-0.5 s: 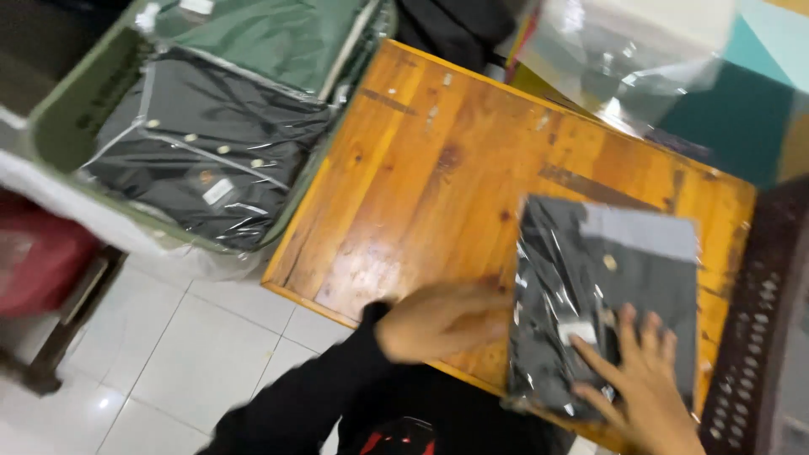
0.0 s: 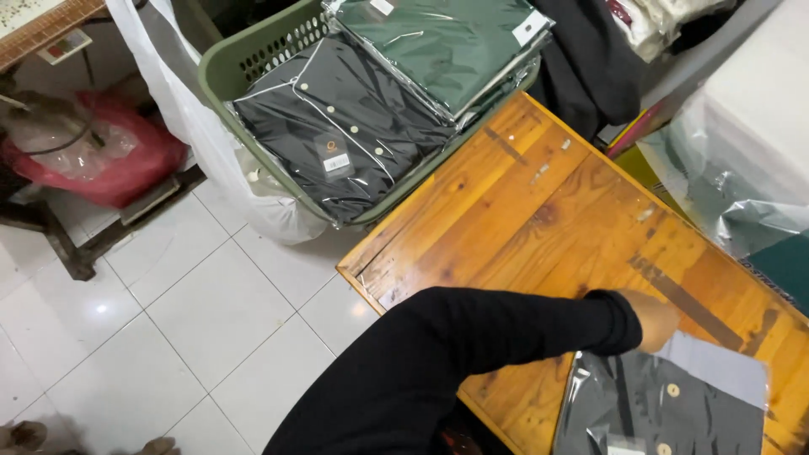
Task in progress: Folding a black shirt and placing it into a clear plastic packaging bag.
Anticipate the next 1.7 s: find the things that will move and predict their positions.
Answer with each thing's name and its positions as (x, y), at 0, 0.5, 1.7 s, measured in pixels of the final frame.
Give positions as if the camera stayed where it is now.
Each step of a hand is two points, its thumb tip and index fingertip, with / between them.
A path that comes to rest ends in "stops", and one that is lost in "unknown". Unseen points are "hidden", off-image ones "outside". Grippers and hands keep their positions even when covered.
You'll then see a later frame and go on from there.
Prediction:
bagged dark shirt with light gray collar: (660, 423) (522, 307) (349, 127)
left hand: (659, 343)/(655, 333) (457, 246)/(461, 229) (287, 96)/(260, 59)

